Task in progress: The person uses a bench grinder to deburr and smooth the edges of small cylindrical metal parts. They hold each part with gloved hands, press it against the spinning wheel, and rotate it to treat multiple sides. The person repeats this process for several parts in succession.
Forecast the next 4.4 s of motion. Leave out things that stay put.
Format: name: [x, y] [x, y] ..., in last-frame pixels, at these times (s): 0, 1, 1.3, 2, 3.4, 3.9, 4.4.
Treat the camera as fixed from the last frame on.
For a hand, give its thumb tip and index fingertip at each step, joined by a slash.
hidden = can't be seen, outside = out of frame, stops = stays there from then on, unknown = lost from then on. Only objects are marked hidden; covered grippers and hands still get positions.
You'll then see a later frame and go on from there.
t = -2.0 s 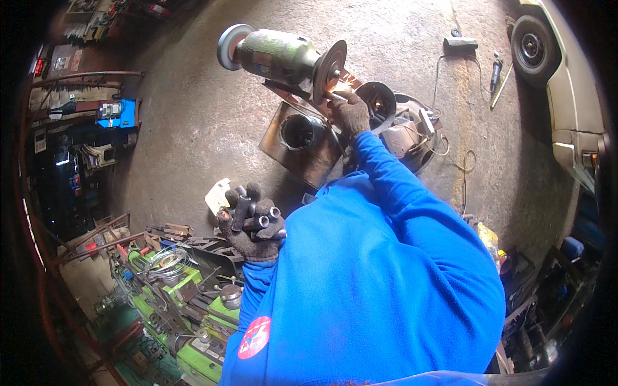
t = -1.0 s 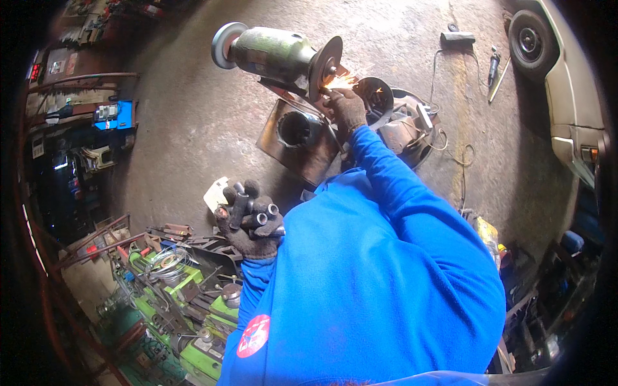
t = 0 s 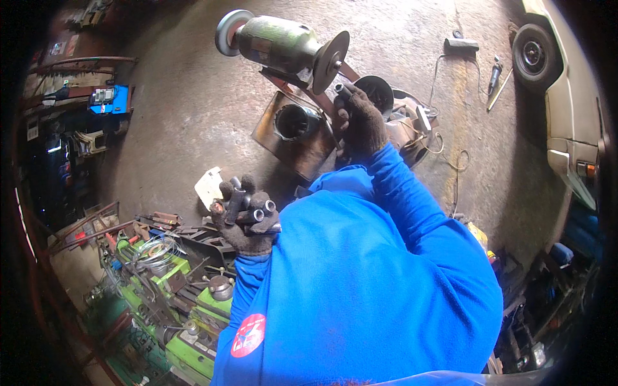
short metal tube: [345, 94] [334, 88] [333, 89] [332, 87] [341, 98] [344, 98] [335, 90]
right hand: [340, 107]/[338, 88] [329, 91]/[330, 84] [328, 92]/[330, 85] [332, 91]/[330, 84] [339, 115]/[335, 97] [347, 113]/[340, 91] [336, 94]/[333, 86]

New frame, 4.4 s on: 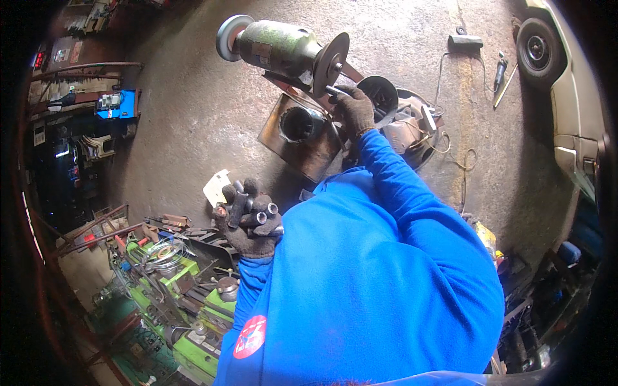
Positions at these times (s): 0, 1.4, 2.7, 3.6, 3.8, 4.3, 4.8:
short metal tube: [337, 92] [335, 90] [334, 89] [341, 112] [343, 113] [338, 95] [334, 91]
right hand: [338, 96]/[335, 88] [334, 93]/[332, 87] [335, 92]/[332, 88] [332, 129]/[328, 117] [332, 136]/[326, 118] [339, 102]/[336, 92] [336, 92]/[333, 86]

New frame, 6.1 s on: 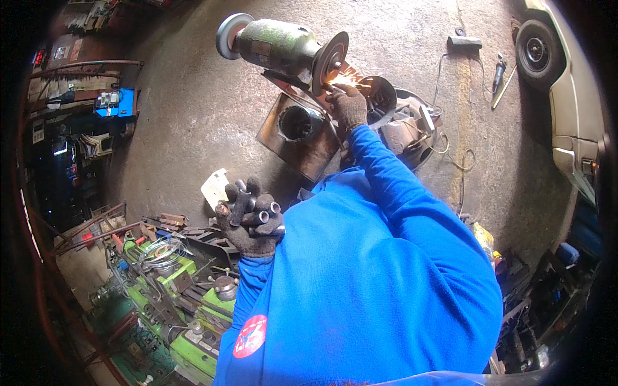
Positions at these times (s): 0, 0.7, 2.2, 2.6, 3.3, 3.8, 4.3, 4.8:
short metal tube: [335, 90] [335, 91] [347, 115] [346, 114] [340, 89] [334, 87] stops
right hand: [334, 91]/[332, 87] [333, 95]/[332, 87] [350, 122]/[339, 117] [340, 131]/[336, 115] [341, 93]/[340, 86] [334, 91]/[334, 81] stops

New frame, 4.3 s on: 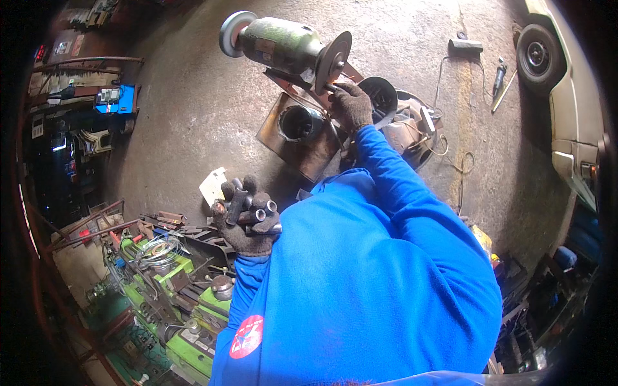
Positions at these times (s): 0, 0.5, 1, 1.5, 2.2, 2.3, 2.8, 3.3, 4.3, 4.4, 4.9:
short metal tube: [336, 89] [336, 87] [336, 88] [335, 88] [343, 96] [344, 97] [347, 95] [348, 95] [349, 96] [349, 98] [345, 105]
right hand: [335, 89]/[332, 86] [337, 88]/[335, 84] [336, 90]/[334, 86] [336, 89]/[332, 86] [339, 110]/[337, 95] [341, 110]/[338, 94] [344, 108]/[340, 87] [355, 104]/[344, 90] [355, 106]/[347, 91] [345, 115]/[342, 96] [345, 125]/[340, 105]

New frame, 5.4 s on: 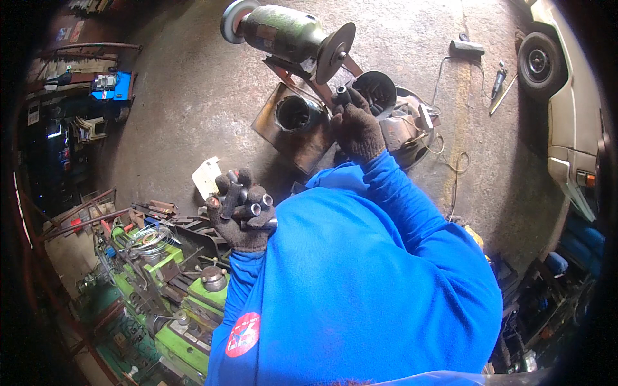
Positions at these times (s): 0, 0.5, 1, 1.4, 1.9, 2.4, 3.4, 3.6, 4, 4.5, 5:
short metal tube: [344, 96] [345, 91] [345, 91] [339, 86] [336, 85] [338, 80] stops
right hand: [341, 113]/[336, 102] [352, 97]/[342, 83] [345, 99]/[345, 83] [334, 95]/[333, 81] [338, 87]/[336, 80] [337, 83]/[337, 75] [335, 80]/[333, 77] [336, 79]/[334, 77] [336, 78]/[333, 76] [332, 79]/[333, 76] [341, 80]/[338, 76]

